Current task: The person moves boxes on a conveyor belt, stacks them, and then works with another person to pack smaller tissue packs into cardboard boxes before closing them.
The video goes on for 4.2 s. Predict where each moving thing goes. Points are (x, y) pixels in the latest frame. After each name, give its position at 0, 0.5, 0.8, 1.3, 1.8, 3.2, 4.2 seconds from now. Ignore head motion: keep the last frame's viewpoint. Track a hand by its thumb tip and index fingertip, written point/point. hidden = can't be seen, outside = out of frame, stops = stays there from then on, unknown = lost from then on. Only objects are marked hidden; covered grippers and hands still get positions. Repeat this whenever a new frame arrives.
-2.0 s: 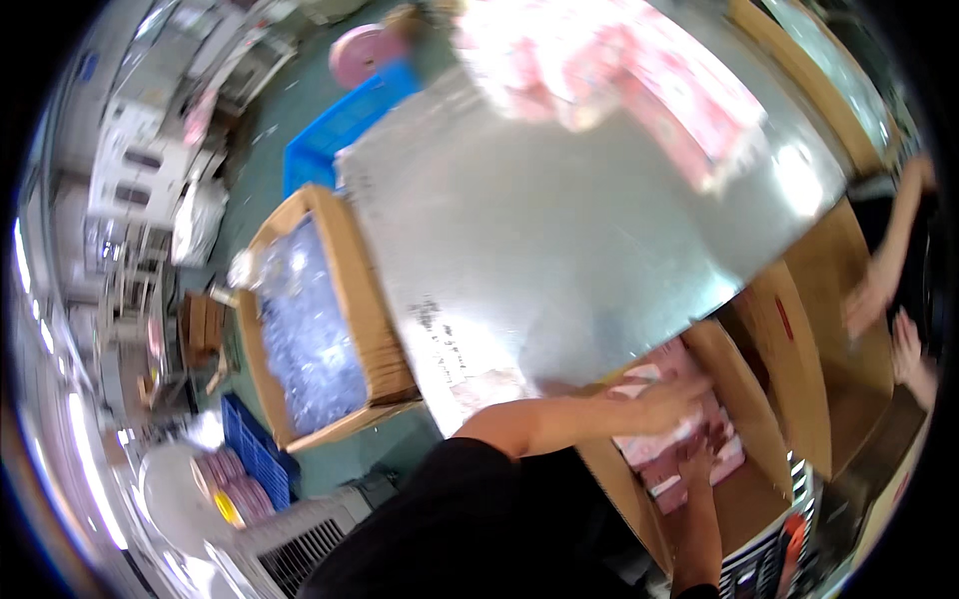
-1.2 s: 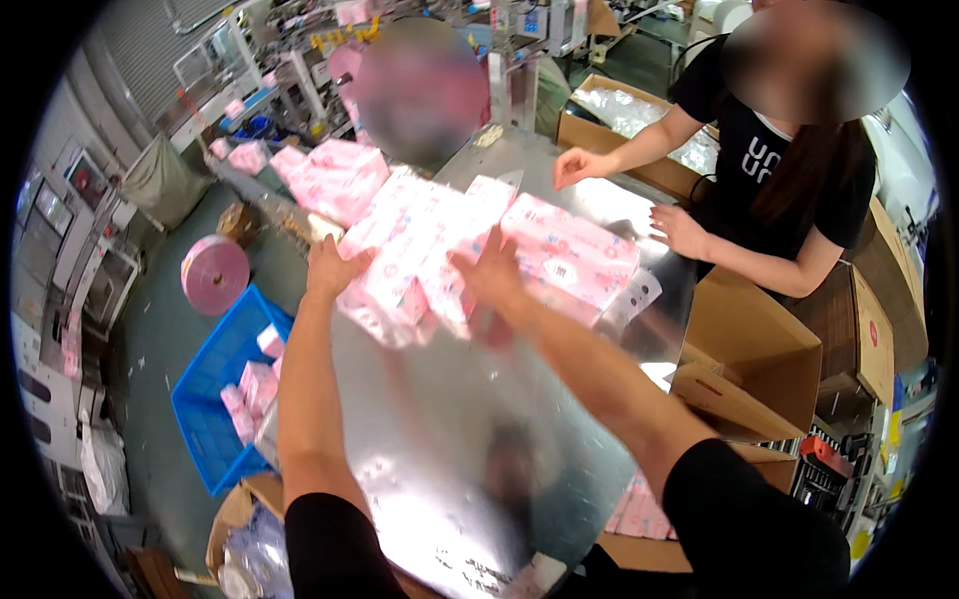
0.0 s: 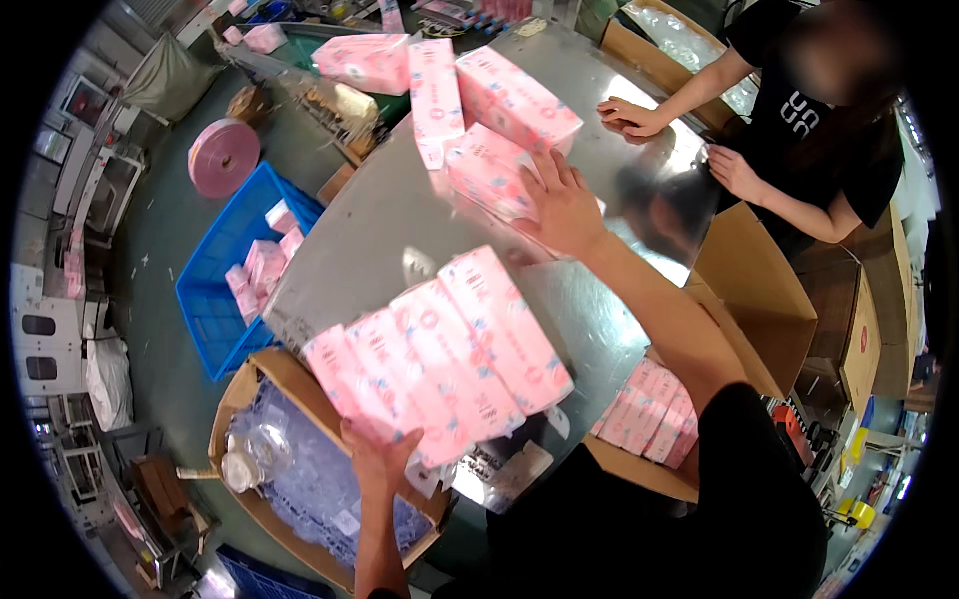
row of pink tissue packs: (427, 367) (473, 346) (528, 384) (704, 431) (715, 427) (735, 455) (735, 455)
pink tissue pack: (505, 329) (492, 328) (496, 355) (701, 421) (707, 402) hidden hidden
pink tissue pack: (502, 177) (541, 289) (558, 337) (754, 463) (721, 419) hidden hidden
left hand: (412, 437)/(343, 419) (352, 387)/(358, 374) (346, 400)/(344, 382) (573, 446)/(576, 404) (628, 438)/(663, 397) (602, 408)/(608, 372) (600, 453)/(609, 432)
right hand: (532, 217)/(535, 170) (548, 286)/(550, 267) (609, 378)/(611, 323) (723, 493)/(745, 458) (689, 460)/(720, 428) (715, 465)/(715, 465) (687, 460)/(693, 451)

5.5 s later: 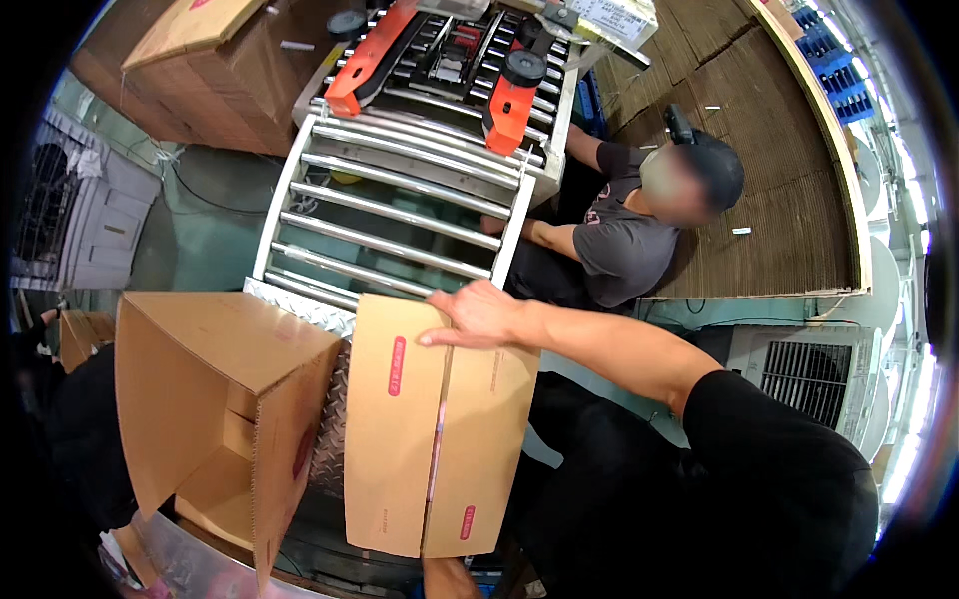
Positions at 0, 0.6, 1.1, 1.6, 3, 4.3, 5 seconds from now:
cardboard box of tissue packs: (437, 427) (411, 275) (392, 148) (424, 89) hidden hidden hidden
empty cardboard box: hidden hidden hidden hidden hidden (523, 552) (488, 506)
left hand: (361, 520)/(376, 485) (353, 446)/(361, 401) (311, 293)/(302, 292) (346, 158)/(340, 175) unknown
right hand: (430, 343)/(449, 306) (411, 153)/(438, 141) (385, 90)/(386, 65) (639, 266)/(645, 215) unknown

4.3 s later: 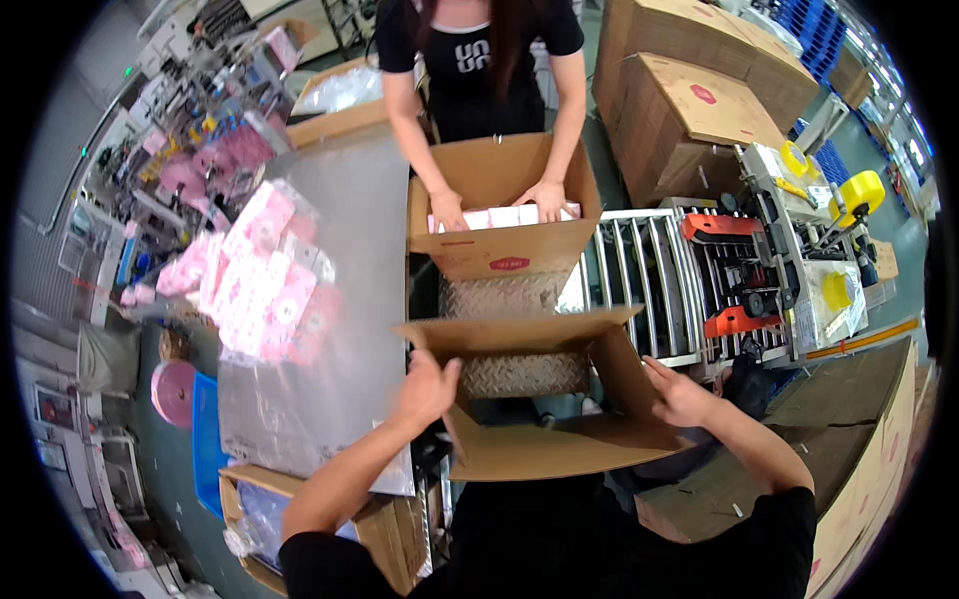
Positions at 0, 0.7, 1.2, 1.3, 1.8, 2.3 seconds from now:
empty cardboard box: (539, 392) (531, 383) (534, 384) (542, 387) (549, 422) (592, 416)
left hand: (453, 363)/(427, 357) (446, 425)/(425, 409) (414, 395)/(416, 393) (433, 399)/(422, 386) (428, 456)/(425, 440) (467, 427)/(485, 417)
right hand: (654, 407)/(647, 371) (615, 400)/(603, 378) (551, 423)/(549, 372) (555, 428)/(550, 381) (629, 373)/(624, 378) (789, 443)/(784, 421)

